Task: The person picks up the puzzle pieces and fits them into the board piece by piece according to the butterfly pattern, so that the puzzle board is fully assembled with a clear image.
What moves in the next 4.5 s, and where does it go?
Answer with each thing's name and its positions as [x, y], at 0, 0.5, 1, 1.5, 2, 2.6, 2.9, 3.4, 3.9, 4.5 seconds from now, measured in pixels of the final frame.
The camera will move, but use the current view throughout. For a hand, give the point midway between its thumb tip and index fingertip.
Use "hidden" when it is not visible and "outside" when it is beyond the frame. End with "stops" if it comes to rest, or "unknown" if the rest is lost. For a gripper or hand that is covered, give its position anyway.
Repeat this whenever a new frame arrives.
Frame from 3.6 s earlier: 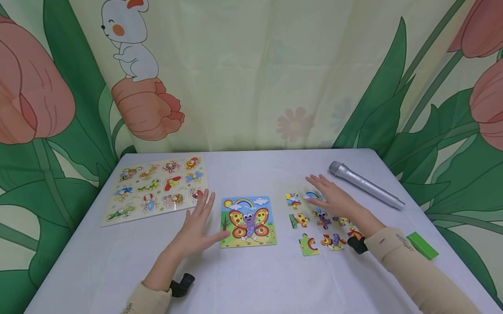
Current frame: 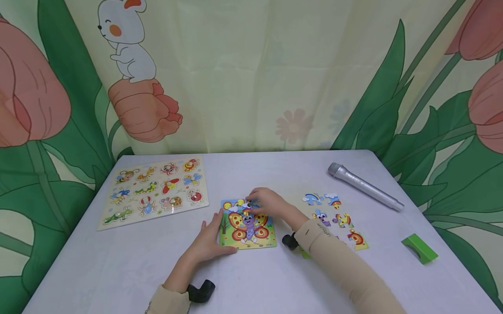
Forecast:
sun corner puzzle piece: [244, 207] [235, 208] [231, 209] stops
right hand: [249, 207] [239, 210] [236, 211] [234, 211] [237, 204] [263, 193] [280, 191] [305, 191] [315, 196] [319, 199]

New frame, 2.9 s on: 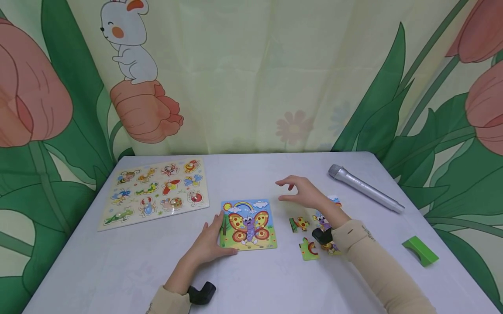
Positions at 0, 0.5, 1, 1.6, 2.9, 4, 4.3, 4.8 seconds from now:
rainbow puzzle piece: [313, 200] [313, 200] [313, 200] [312, 200] [281, 200] [245, 209] stops
right hand: [280, 192] [305, 193] [315, 197] [320, 200] [286, 202] [250, 212] stops

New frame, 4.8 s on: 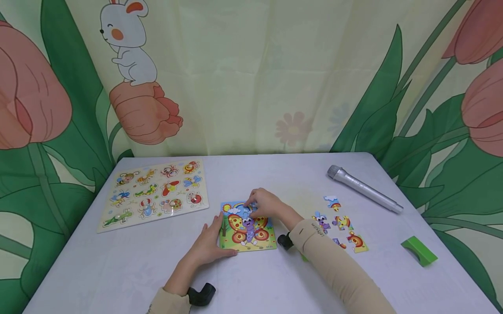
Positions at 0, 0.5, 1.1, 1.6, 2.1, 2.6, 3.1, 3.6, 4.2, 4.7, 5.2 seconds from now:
cloud corner puzzle piece: [332, 202] [332, 202] [332, 202] [332, 202] [332, 202] [333, 203] [333, 203] [333, 202] [312, 200] [288, 202] [265, 206]
right hand: [249, 214] [249, 212] [266, 204] [299, 200] [328, 199] [339, 203] [338, 203] [338, 202] [317, 200] [293, 203] [270, 206]

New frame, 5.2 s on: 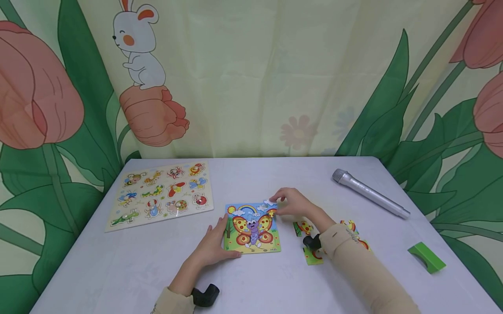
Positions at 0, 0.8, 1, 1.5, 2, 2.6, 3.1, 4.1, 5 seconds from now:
right hand: [274, 209] [267, 215] [266, 216] [266, 217] [266, 216] [269, 212] [285, 215] [308, 229] [302, 228]

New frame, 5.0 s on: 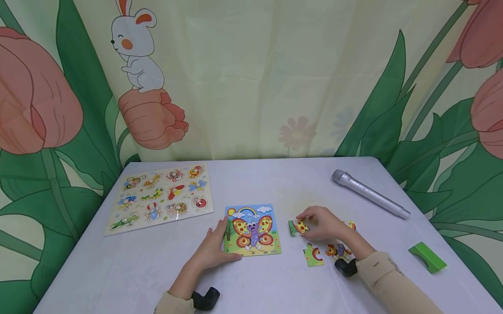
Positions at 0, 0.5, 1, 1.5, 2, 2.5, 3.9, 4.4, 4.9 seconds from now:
tree and wing puzzle piece: [298, 228] [284, 223] [263, 223] [243, 227] [238, 227] stops
right hand: [302, 229] [288, 226] [266, 227] [248, 230] [242, 231] stops

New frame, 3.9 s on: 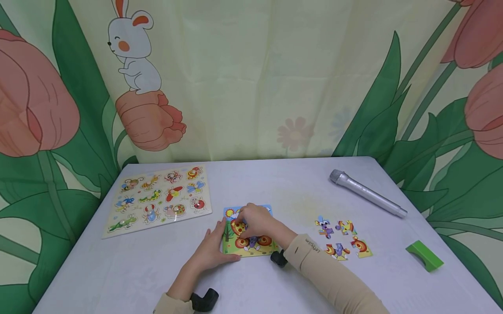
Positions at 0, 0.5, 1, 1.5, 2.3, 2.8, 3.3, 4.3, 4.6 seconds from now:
right hand: [239, 233] [239, 233] [238, 232] [236, 233] [235, 233] [240, 226] [269, 220] [325, 221] [329, 225]

